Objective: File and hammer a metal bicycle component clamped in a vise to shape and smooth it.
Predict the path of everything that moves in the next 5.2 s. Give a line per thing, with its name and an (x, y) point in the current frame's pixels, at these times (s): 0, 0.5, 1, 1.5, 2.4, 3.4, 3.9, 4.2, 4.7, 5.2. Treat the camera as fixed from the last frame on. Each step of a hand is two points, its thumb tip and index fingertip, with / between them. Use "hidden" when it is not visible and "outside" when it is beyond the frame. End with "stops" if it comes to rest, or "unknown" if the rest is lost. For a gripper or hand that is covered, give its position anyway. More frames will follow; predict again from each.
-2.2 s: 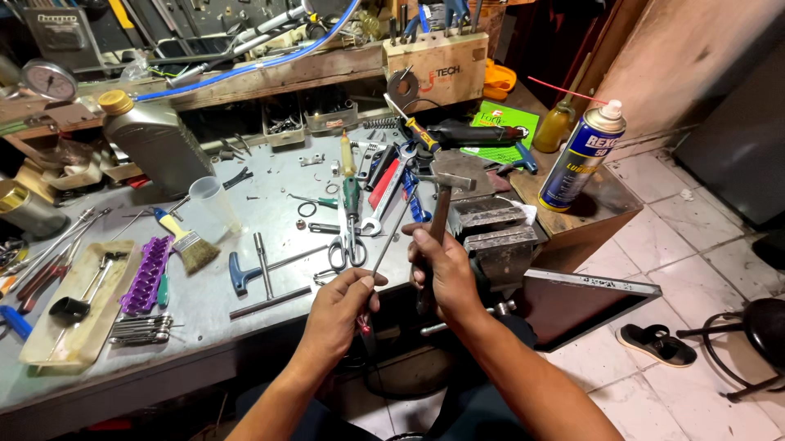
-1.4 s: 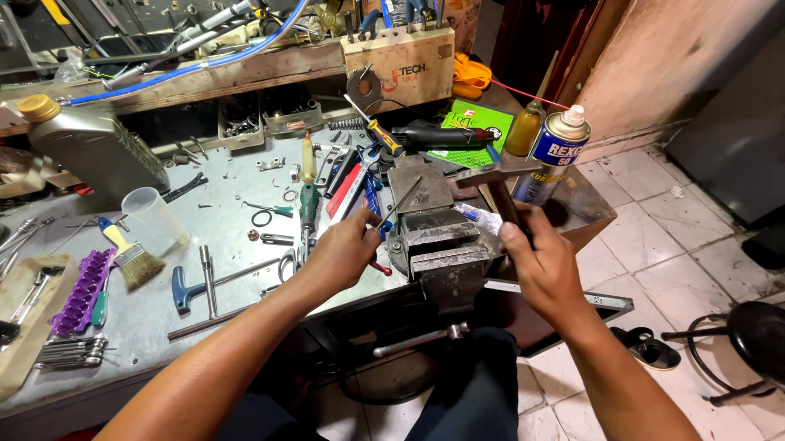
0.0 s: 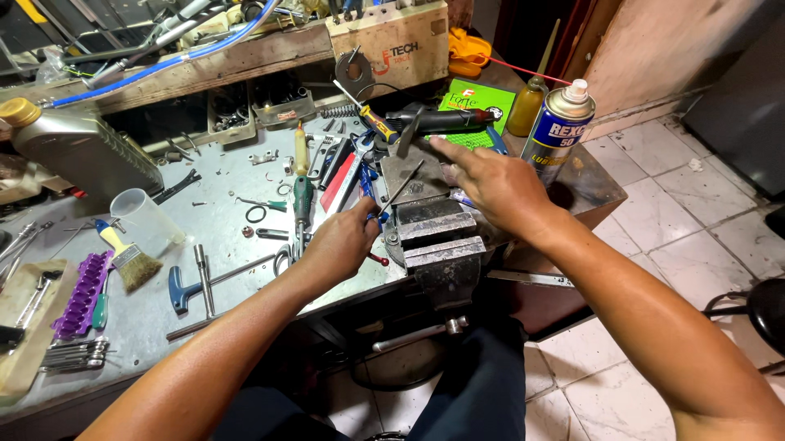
hammer with dark handle: (446, 149) (447, 159) (430, 302) (282, 281) (267, 270) (278, 273) (286, 273) (279, 269) (255, 280) (254, 281)
quick-release skewer with red lever: (384, 208) (382, 208) (313, 274) (270, 319) (258, 317) (267, 321) (274, 317) (266, 316) (244, 324) (241, 325)
left hand: (370, 216)/(376, 212) (372, 219)/(377, 215) (315, 282)/(322, 274) (270, 333)/(287, 321) (260, 329)/(280, 324) (273, 333)/(287, 333) (285, 331)/(291, 336) (272, 327)/(283, 330) (250, 335)/(264, 336) (248, 338)/(260, 341)
right hand: (459, 165)/(435, 133) (462, 175)/(441, 144) (390, 312)/(382, 313) (256, 303)/(266, 303) (240, 297)/(249, 301) (257, 299)/(262, 303) (265, 295)/(268, 297) (256, 294)/(260, 296) (231, 306)/(237, 309) (232, 307)/(238, 310)

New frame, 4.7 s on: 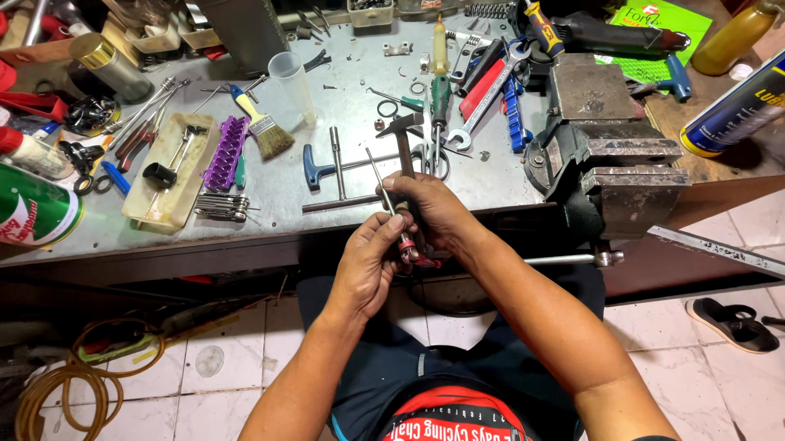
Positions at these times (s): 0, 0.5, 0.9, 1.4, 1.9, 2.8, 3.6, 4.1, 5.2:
hammer with dark handle: (407, 165) (399, 168) (415, 167) (474, 170) (769, 298) outside outside outside (533, 232)
quick-release skewer with red lever: (390, 206) (388, 206) (397, 208) (417, 205) (513, 152) (561, 123) (561, 127) (561, 126) (420, 222)
left hand: (397, 217)/(404, 222) (400, 218)/(405, 225) (403, 225)/(404, 233) (420, 225)/(421, 231) (505, 170)/(500, 178) (553, 134)/(544, 149) (559, 137)/(548, 155) (558, 136)/(549, 153) (416, 230)/(429, 242)
right hand: (382, 185)/(383, 190) (381, 187)/(380, 193) (389, 183)/(391, 189) (440, 180)/(436, 191) (645, 290)/(628, 266) (716, 127)/(713, 100) (685, 99)/(672, 64) (688, 87)/(687, 37) (485, 250)/(470, 251)

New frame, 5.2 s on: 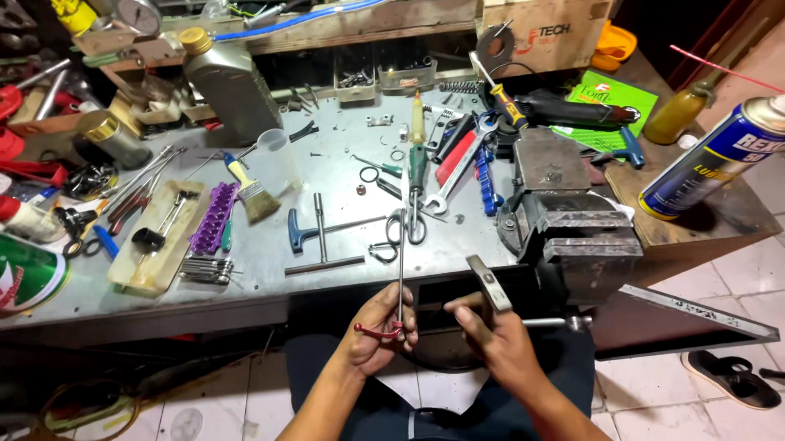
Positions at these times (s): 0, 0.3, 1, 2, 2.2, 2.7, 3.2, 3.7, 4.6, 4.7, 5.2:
hammer with dark handle: (493, 304) (416, 275) (454, 225) (449, 237) stops
quick-release skewer with red lever: (401, 282) (397, 325) (360, 328) (343, 333) (332, 341) (359, 363) (367, 373) (383, 374) (386, 356) (393, 367) (393, 356)
small skewer end nut: (361, 190) (361, 190) (361, 190) hidden hidden (417, 339) (421, 346) (427, 337) (408, 305) (411, 307) (390, 286)
left hand: (397, 289)/(410, 300) (394, 336)/(401, 351) (362, 347)/(368, 349) (336, 356)/(344, 355) (322, 364)/(330, 361) (333, 377)/(335, 369) (346, 384)/(349, 379) (369, 390)/(374, 385) (379, 372)/(388, 380) (389, 374)/(399, 383) (391, 365)/(413, 372)
right hand: (462, 311)/(448, 311) (401, 281)/(406, 287) (479, 232)/(479, 196) (356, 189)/(359, 182) (358, 197)/(365, 194) (418, 343)/(412, 331) (420, 349)/(413, 340) (426, 311)/(396, 317) (408, 313)/(405, 302) (398, 312)/(394, 311) (391, 326)/(383, 328)

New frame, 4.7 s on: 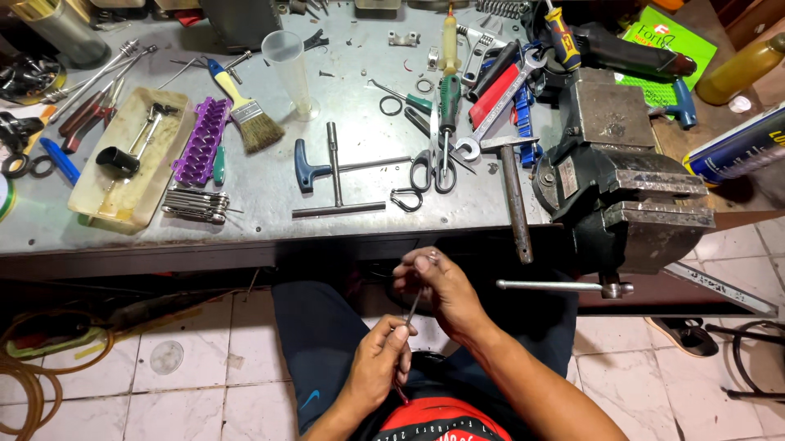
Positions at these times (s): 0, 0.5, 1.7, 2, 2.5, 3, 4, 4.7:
quick-release skewer with red lever: (408, 321) (410, 309) (418, 315) (417, 313) (420, 314) (413, 318) (414, 339) (420, 311)
small skewer end nut: (432, 260) (409, 236) (410, 246) (413, 245) (420, 249) (424, 301) (418, 332) (435, 261)
left hand: (402, 327)/(411, 335) (409, 320)/(429, 326) (421, 337)/(431, 338) (423, 336)/(420, 340) (427, 341)/(414, 346) (406, 323)/(403, 316) (411, 329)/(414, 322) (420, 323)/(421, 320)
right hand: (419, 264)/(411, 262) (409, 279)/(399, 280) (414, 287)/(401, 289) (416, 285)/(400, 285) (420, 284)/(405, 285) (421, 310)/(405, 301) (415, 328)/(410, 326) (425, 292)/(420, 293)

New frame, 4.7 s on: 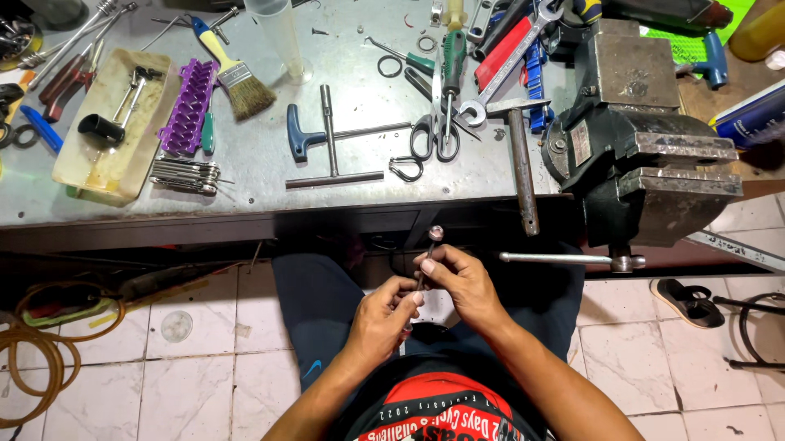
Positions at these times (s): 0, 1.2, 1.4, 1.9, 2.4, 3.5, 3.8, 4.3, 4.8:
quick-release skewer with red lever: (420, 284) (419, 291) (424, 296) (419, 293) (431, 293) (388, 109) (398, 140) (421, 172) (376, 219)
small skewer end nut: (435, 233) (435, 230) (429, 232) (416, 235) (436, 232) outside (393, 27) (462, 106) (461, 192)
left hand: (419, 297)/(421, 294) (422, 293)/(423, 286) (425, 297)/(429, 291) (418, 290)/(426, 288) (429, 329)/(433, 323) (390, 147)/(410, 115) (396, 184)/(419, 156) (398, 206)/(406, 190) (351, 236)/(356, 218)
right hand: (424, 264)/(420, 266) (422, 259)/(424, 261) (420, 260)/(418, 262) (420, 271)/(413, 272) (432, 248)/(435, 259) (439, 297)/(440, 303) (435, 300)/(439, 305) (485, 291)/(474, 292) (470, 196)/(464, 190)

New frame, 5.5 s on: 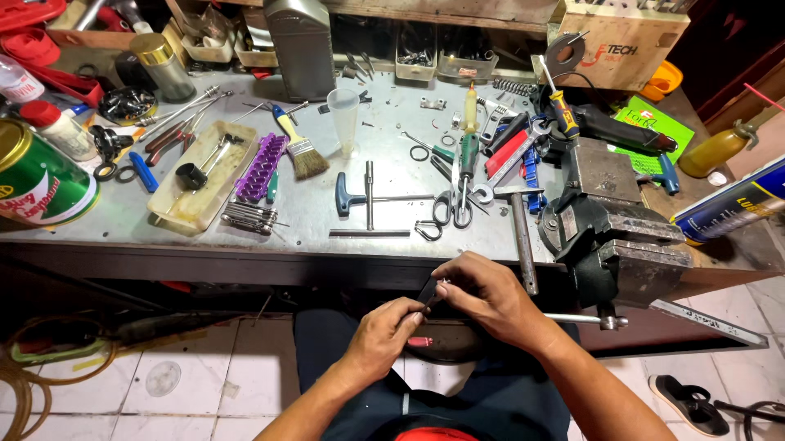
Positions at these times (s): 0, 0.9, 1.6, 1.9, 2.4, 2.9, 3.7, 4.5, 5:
quick-release skewer with red lever: (423, 305) (407, 305) (369, 304) (411, 294) (440, 307) (450, 320) (454, 329) stops
small skewer end nut: (444, 283) (429, 279) (416, 179) stops
left hand: (420, 319)/(424, 312) (400, 315)/(408, 314) (369, 283)/(374, 288) (414, 289)/(416, 293) (420, 323)/(424, 321) (436, 332)/(440, 341) (441, 341)/(449, 354) (450, 349)/(454, 364) (450, 351)/(448, 360)
right hand: (440, 288)/(435, 279) (422, 280)/(415, 273) (398, 207)/(399, 199) (417, 271)/(422, 279) (496, 269)/(488, 273) (484, 301)/(473, 293) (479, 301)/(475, 303) (480, 302)/(477, 305) (480, 301)/(471, 300)

